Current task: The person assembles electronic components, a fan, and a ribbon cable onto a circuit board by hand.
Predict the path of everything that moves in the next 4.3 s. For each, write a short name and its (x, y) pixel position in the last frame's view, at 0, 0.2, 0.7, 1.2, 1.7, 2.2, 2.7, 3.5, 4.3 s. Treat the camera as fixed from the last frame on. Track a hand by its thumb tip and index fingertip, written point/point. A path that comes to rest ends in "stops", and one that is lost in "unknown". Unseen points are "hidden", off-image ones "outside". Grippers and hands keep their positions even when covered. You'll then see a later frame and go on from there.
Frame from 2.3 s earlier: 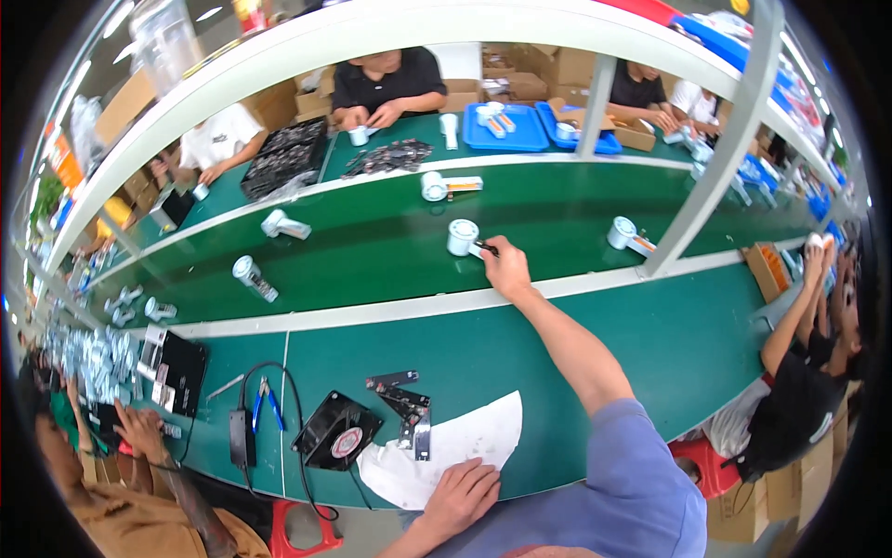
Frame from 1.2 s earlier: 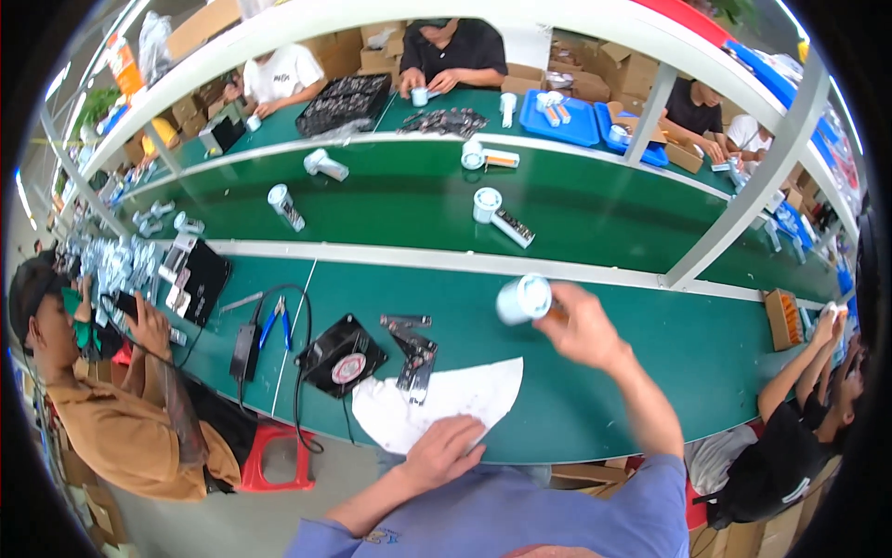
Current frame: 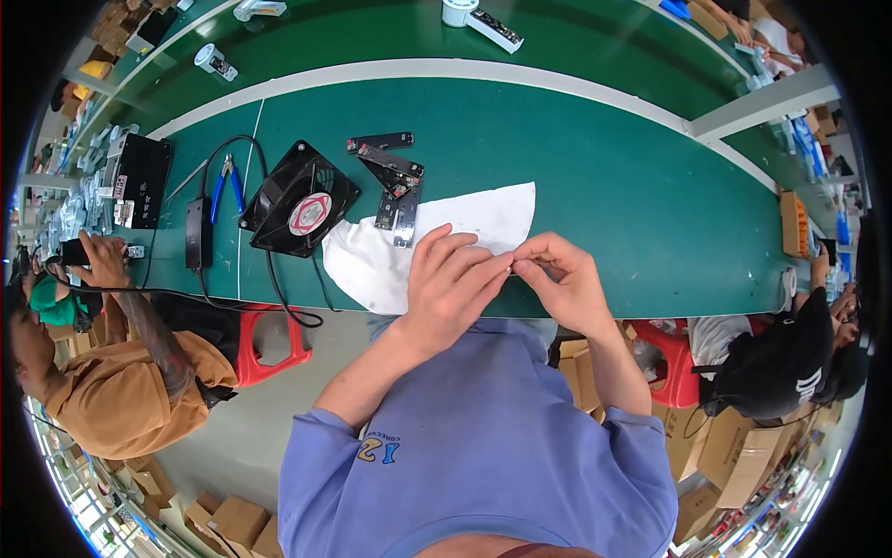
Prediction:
light blue handheld fan with orange battery: (488, 268) (487, 263) (495, 264) (492, 265) (500, 266) stops
narrow black circuit board: (381, 141) (381, 141) (381, 141) (385, 142) (483, 142) (547, 230) (548, 266) (542, 272) (537, 276)
left hand: (497, 274)/(505, 258) (491, 264)/(492, 248) (494, 274)/(496, 265) (502, 278)/(504, 274) (502, 280)/(504, 277) (498, 270)/(499, 263) stops
right hand: (517, 265)/(512, 254) (518, 257)/(513, 247) (437, 175)/(432, 163) (409, 147)/(401, 138) (495, 172)/(482, 147) (536, 239)/(524, 228) (536, 273)/(529, 241) (530, 274)/(525, 250) (527, 282)/(523, 253)

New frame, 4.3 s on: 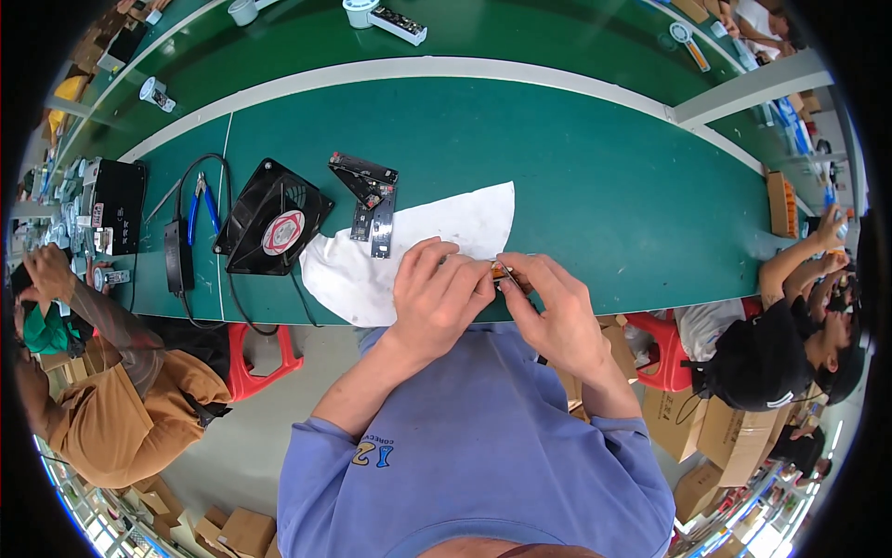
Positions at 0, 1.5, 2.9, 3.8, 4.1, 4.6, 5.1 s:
light blue handheld fan with orange battery: (488, 273) (451, 268) (486, 268) stops
narrow black circuit board: (520, 283) hidden (522, 260) (517, 274) (515, 275) (515, 277) (518, 284)
left hand: (480, 273)/(482, 269) (458, 267)/(461, 260) (481, 287)/(492, 276) (477, 267)/(486, 264) (481, 272)/(487, 264) stops
right hand: (510, 286)/(505, 257) (469, 269)/(479, 258) (518, 262)/(505, 248) (505, 284)/(505, 258) stops

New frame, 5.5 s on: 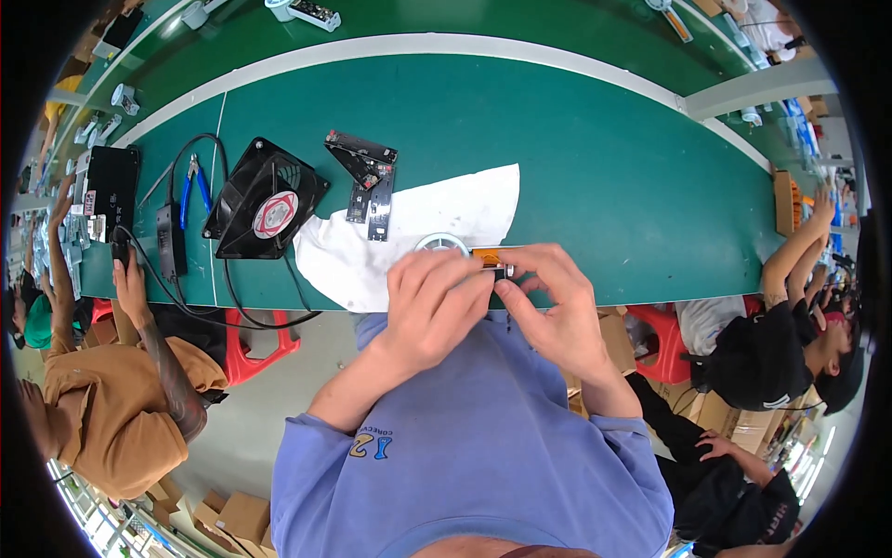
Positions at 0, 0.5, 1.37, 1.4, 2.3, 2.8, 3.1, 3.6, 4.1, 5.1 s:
light blue handheld fan with orange battery: (468, 255) (468, 255) (468, 255) (468, 255) (468, 255) (464, 246) (463, 241) (471, 248) (474, 252) (505, 199)
narrow black circuit board: (503, 276) (487, 297) (450, 318) (450, 318) (491, 298) (509, 285) (518, 275) (524, 261) (499, 254) (534, 216)
left hand: (476, 285)/(481, 273) (477, 316)/(480, 300) (463, 325)/(457, 309) (463, 325)/(456, 310) (472, 309)/(466, 300) (455, 270)/(469, 258) (463, 260)/(473, 253) (467, 264)/(472, 209) (471, 272)/(483, 235) (460, 364)/(457, 357)
right hand: (500, 286)/(505, 258) (495, 304)/(492, 284) (491, 308)/(479, 294) (490, 308)/(479, 294) (487, 314)/(492, 303) (501, 294)/(512, 262) (504, 289)/(515, 253) (517, 272)/(525, 244) (506, 267)/(506, 240) (542, 238)/(546, 208)

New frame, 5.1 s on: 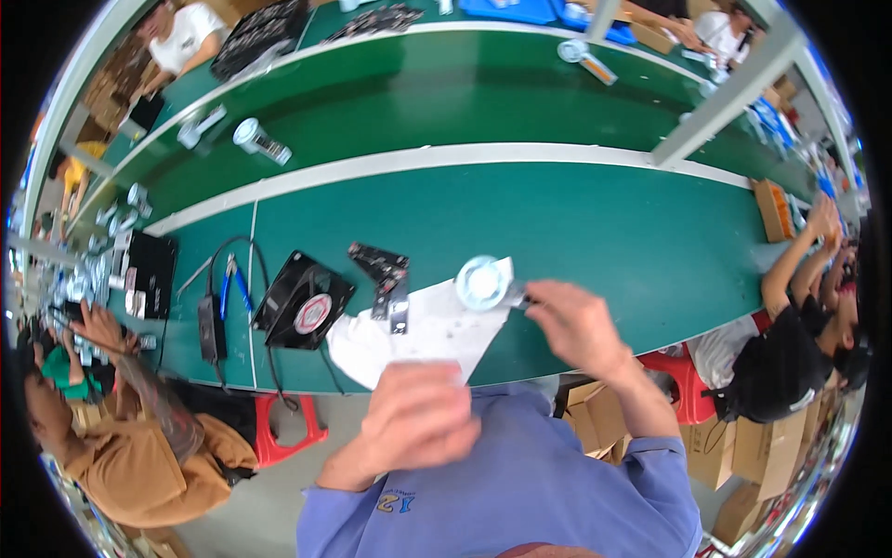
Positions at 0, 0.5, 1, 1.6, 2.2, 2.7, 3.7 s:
light blue handheld fan with orange battery: (495, 287) (447, 94) (424, 96) stops
narrow black circuit board: (521, 297) (461, 102) (440, 106) stops
light blue handheld fan with orange battery: (700, 127) (700, 127) (700, 127) (696, 130) (726, 149) (651, 241) (590, 326)
left hand: (471, 422)/(463, 410) outside (480, 450)/(471, 450) (524, 359)/(529, 341) (533, 359)/(540, 338) (522, 369)/(532, 352) (380, 483)/(382, 479)
right hand: (532, 314)/(531, 289) (465, 110)/(466, 106) (521, 152)/(526, 133) (671, 143)/(682, 141) (718, 144)/(735, 149) (641, 228)/(670, 239) (361, 224)/(359, 217)

